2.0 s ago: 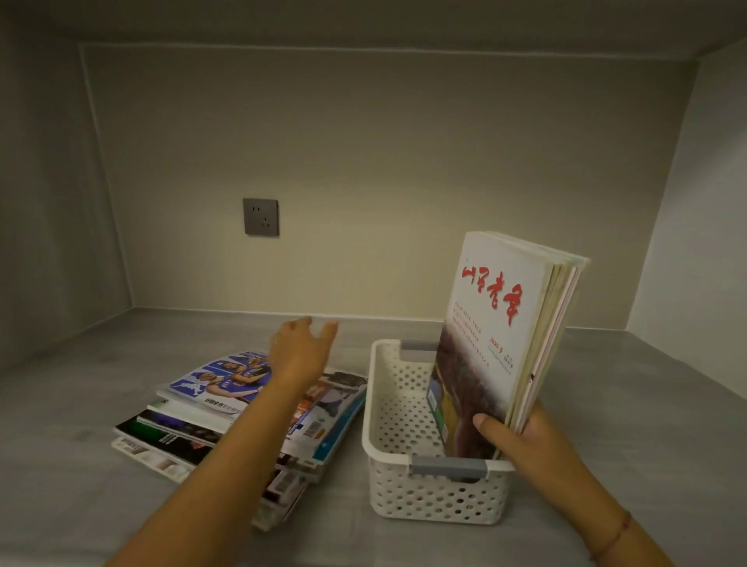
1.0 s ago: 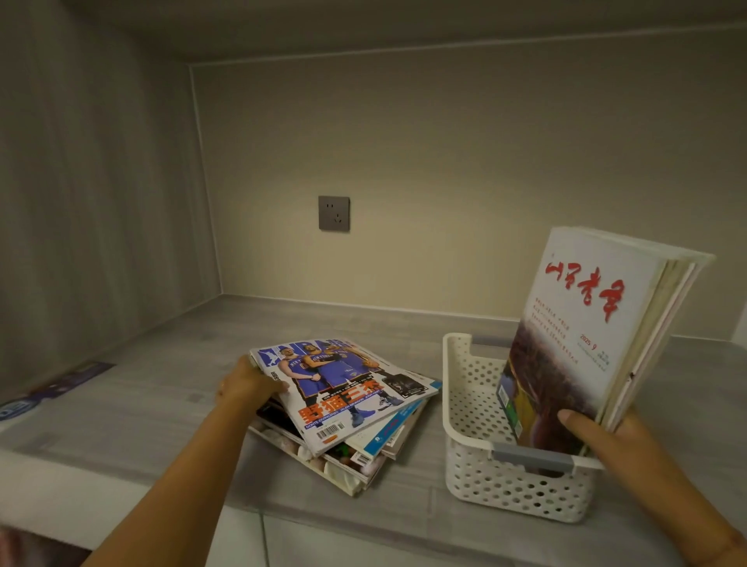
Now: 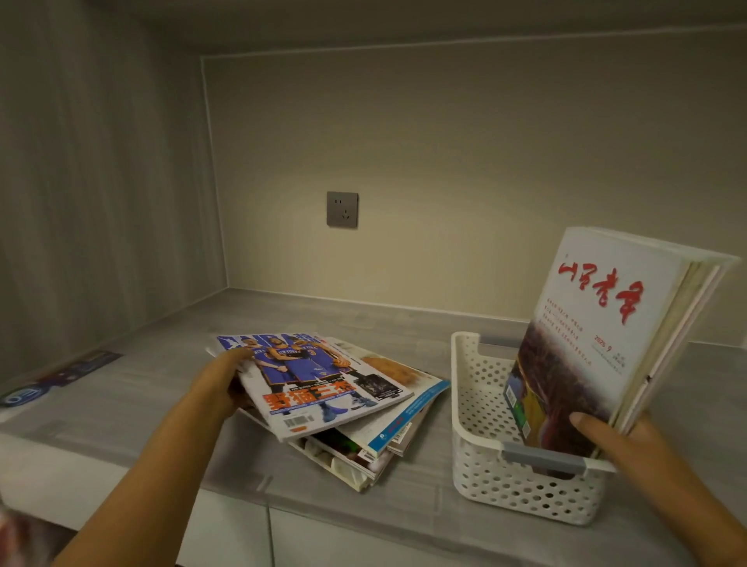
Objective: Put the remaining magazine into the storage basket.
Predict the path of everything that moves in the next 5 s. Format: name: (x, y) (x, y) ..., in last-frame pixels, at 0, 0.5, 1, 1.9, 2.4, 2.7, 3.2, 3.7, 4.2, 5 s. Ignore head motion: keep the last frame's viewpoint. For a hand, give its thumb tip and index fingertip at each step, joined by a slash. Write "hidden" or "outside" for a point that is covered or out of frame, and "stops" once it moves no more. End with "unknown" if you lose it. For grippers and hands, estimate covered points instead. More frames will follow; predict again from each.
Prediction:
blue NBA magazine: (313, 381) (356, 303) (487, 291) (578, 344) (578, 344) (578, 344) (578, 344) (578, 344) (578, 344) hidden
white magazine with red calligraphy title: (399, 403) (399, 403) (399, 403) (399, 403) (346, 387) (347, 392) (349, 387) (356, 249) (512, 321) (586, 327)
left hand: (257, 356)/(254, 365) (333, 264)/(336, 268) (487, 262)/(505, 283) (506, 348)/(524, 345) (298, 373)/(239, 374) (280, 377)/(257, 358) (298, 375)/(299, 376) (334, 245)/(345, 257) (510, 275)/(509, 286) (596, 364)/(585, 342)
right hand: (557, 406)/(577, 362) (557, 415)/(577, 366) (572, 405)/(574, 356) (546, 430)/(564, 369) (541, 436)/(567, 369) (547, 427)/(565, 372) (547, 430)/(566, 378) (557, 430)/(569, 379) (552, 431)/(570, 375) (555, 430)/(562, 353)

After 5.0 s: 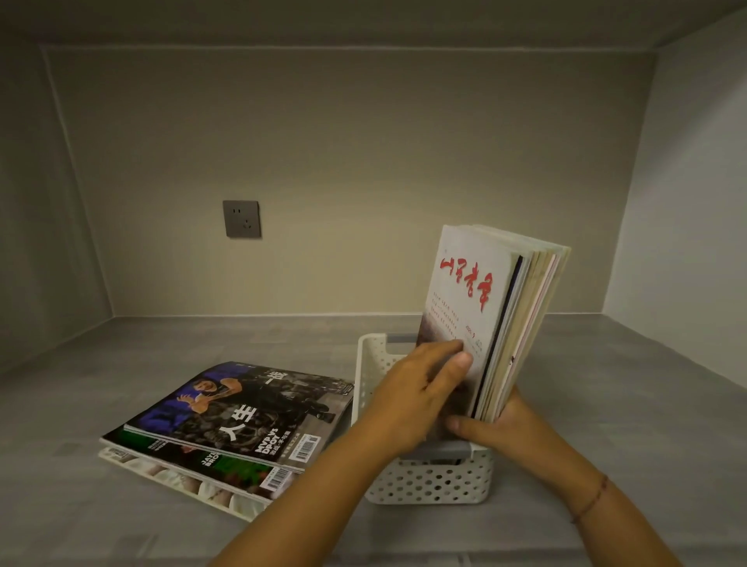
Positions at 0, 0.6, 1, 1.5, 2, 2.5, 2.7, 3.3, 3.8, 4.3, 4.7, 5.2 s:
NBA magazine with white front and dark back: (245, 412) (245, 412) (244, 417) (232, 422) (208, 437) (199, 438) (212, 439) (250, 298) (396, 300) (441, 292) (458, 294) (462, 301)
left hand: (469, 353)/(465, 332) (349, 355)/(352, 336) (197, 410)/(116, 430) (161, 426)/(129, 419) (92, 450)/(91, 455) (152, 436)/(144, 437) (157, 422)/(160, 419) (221, 255)/(228, 251) (397, 286)/(378, 251) (444, 325)/(423, 285) (467, 335)/(440, 304) (473, 340)/(466, 347)
right hand: (439, 422)/(449, 345) (448, 416)/(462, 351) (460, 440)/(457, 349) (450, 416)/(456, 358) (442, 420)/(453, 364) (460, 447)/(450, 370) (455, 444)/(452, 361) (440, 429)/(455, 357) (438, 429)/(457, 357) (447, 420)/(454, 366) (441, 417)/(451, 357) (440, 416)/(448, 358)

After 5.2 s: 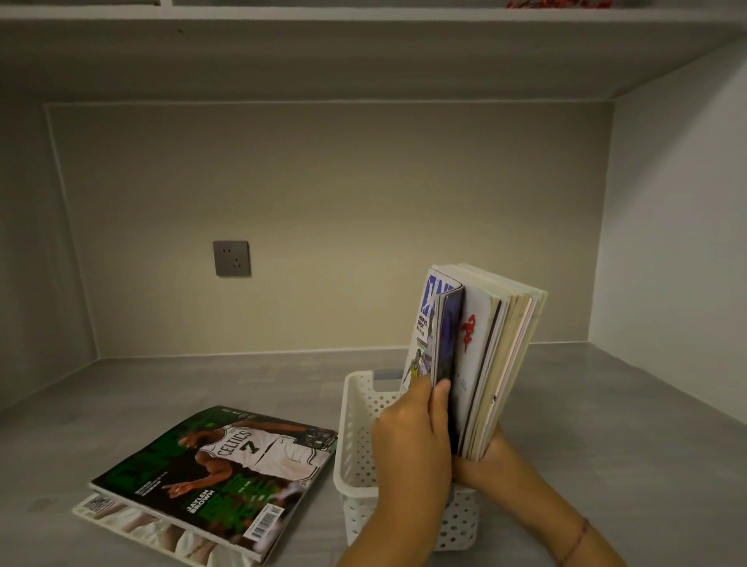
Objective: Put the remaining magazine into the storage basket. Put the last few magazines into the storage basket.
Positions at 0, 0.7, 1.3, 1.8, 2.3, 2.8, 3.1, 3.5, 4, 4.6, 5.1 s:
NBA magazine with white front and dark back: (432, 345) (445, 380) (445, 380) (445, 380) (445, 380) (445, 380) (445, 380) (445, 380) (445, 380) hidden hidden
green Celtics magazine: (222, 470) (222, 470) (229, 474) (218, 483) (221, 480) (221, 344) (349, 333) (388, 346) (421, 368) (442, 366) (440, 377)
magazine with black MP3 advert back: hidden hidden hidden hidden hidden (164, 495) (164, 495) (164, 495) (164, 495) (164, 495) (227, 472)
left hand: (448, 381)/(445, 386) (269, 417)/(247, 409) (164, 468)/(127, 459) (111, 465)/(104, 468) (157, 467)/(152, 482) (214, 306)/(217, 311) (340, 282)/(344, 290) (391, 317)/(400, 343) (437, 364)/(430, 352) (457, 445)/(446, 388) (185, 466)/(102, 495)
right hand: (423, 457)/(431, 396) (430, 460)/(445, 402) (429, 459)/(447, 399) (428, 460)/(447, 398) (422, 466)/(445, 400) (428, 474)/(441, 398) (432, 474)/(444, 397) (431, 471)/(443, 394) (429, 470)/(442, 386) (432, 468)/(433, 397) (425, 477)/(443, 399)

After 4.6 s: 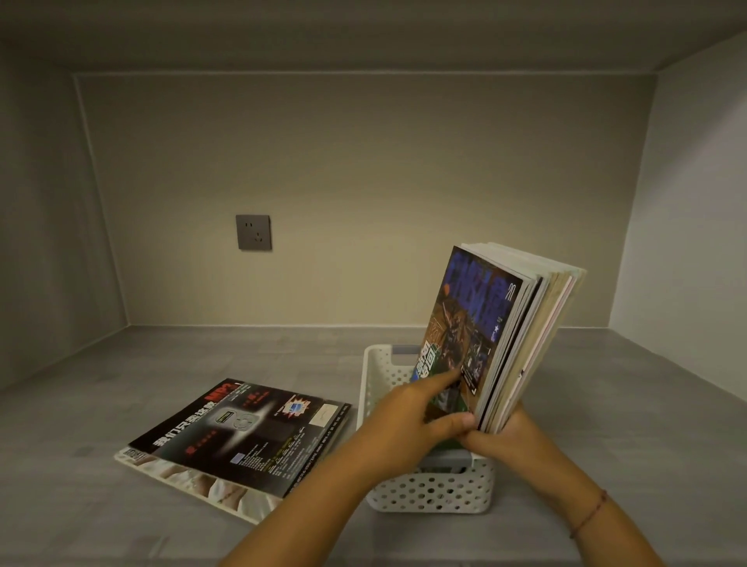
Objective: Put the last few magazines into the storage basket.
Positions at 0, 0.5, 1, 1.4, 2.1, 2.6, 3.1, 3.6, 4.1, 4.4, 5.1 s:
green Celtics magazine: (465, 339) (490, 270) stops
magazine with black MP3 advert back: (243, 433) (252, 432) (246, 433) (248, 457) (257, 435) (344, 277) (450, 336) (466, 347) (459, 357) stops
magazine with woman and chains cover: (204, 486) (204, 486) (204, 486) (204, 486) (204, 486) (204, 486) (204, 486) (204, 486) (257, 459) stops
left hand: (477, 414)/(467, 361) (214, 424)/(140, 445) (170, 429)/(142, 429) (155, 410)/(154, 406) (208, 413)/(204, 416) (331, 246)/(341, 246) (474, 358)/(465, 351) (454, 368)/(474, 369) (242, 413)/(170, 431) (210, 431)/(135, 457) (170, 434)/(169, 464)
right hand: (451, 436)/(453, 371) (445, 442)/(463, 372) (449, 432)/(467, 377) (450, 433)/(466, 378) (451, 441)/(464, 375) (449, 434)/(468, 378) (449, 439)/(460, 364) (451, 403)/(509, 323) (455, 397)/(503, 328) stops

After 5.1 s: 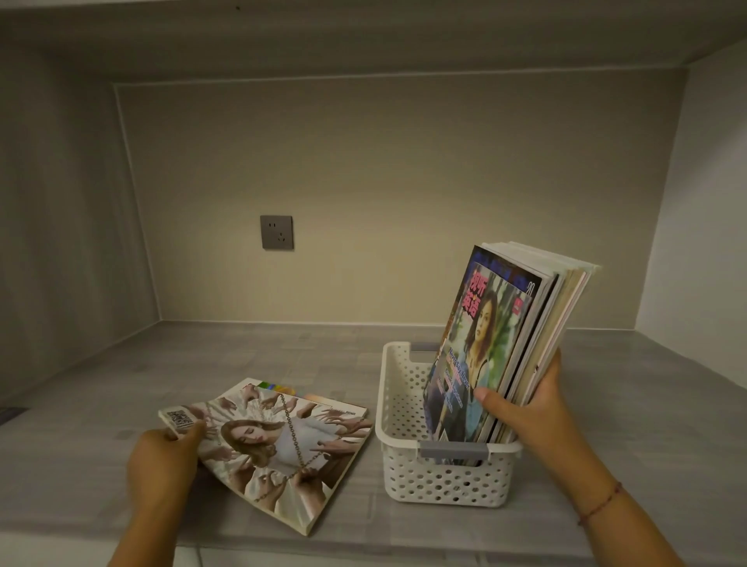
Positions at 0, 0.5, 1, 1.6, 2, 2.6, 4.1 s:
magazine with woman and chains cover: (278, 444) (282, 371) (422, 322) (477, 345) (475, 354) stops
white magazine with colorful pencil advert: hidden (266, 432) (266, 432) (266, 432) (266, 432) (269, 435) (269, 454)
left hand: (201, 421)/(200, 448) (234, 349)/(240, 338) (410, 291)/(405, 292) (464, 361)/(479, 365) (385, 362)/(392, 348) (227, 431)/(184, 433) (183, 426)/(158, 417)

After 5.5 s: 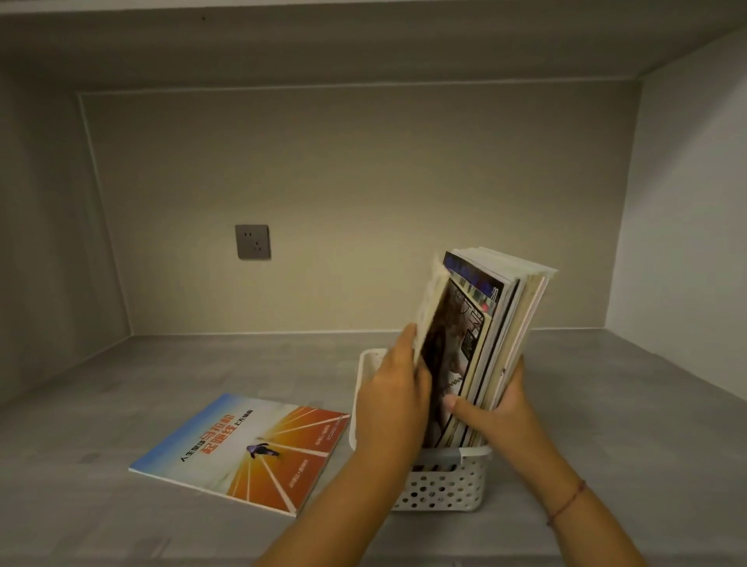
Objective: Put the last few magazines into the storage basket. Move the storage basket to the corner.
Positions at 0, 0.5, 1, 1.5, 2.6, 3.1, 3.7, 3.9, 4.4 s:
white magazine with colorful pencil advert: (430, 321) (439, 355) (443, 360) stops
blue and orange magazine: (247, 450) (247, 450) (259, 451) (278, 448) (308, 309) (430, 324) (433, 348) (434, 349) (428, 366)
left hand: (424, 355)/(411, 315) (442, 402)/(446, 367) (227, 437)/(155, 449) (217, 443)/(186, 443) (311, 268)/(315, 274) (432, 325)/(420, 280) (457, 401)/(387, 313) (459, 423)/(449, 358) (368, 379)/(339, 362)

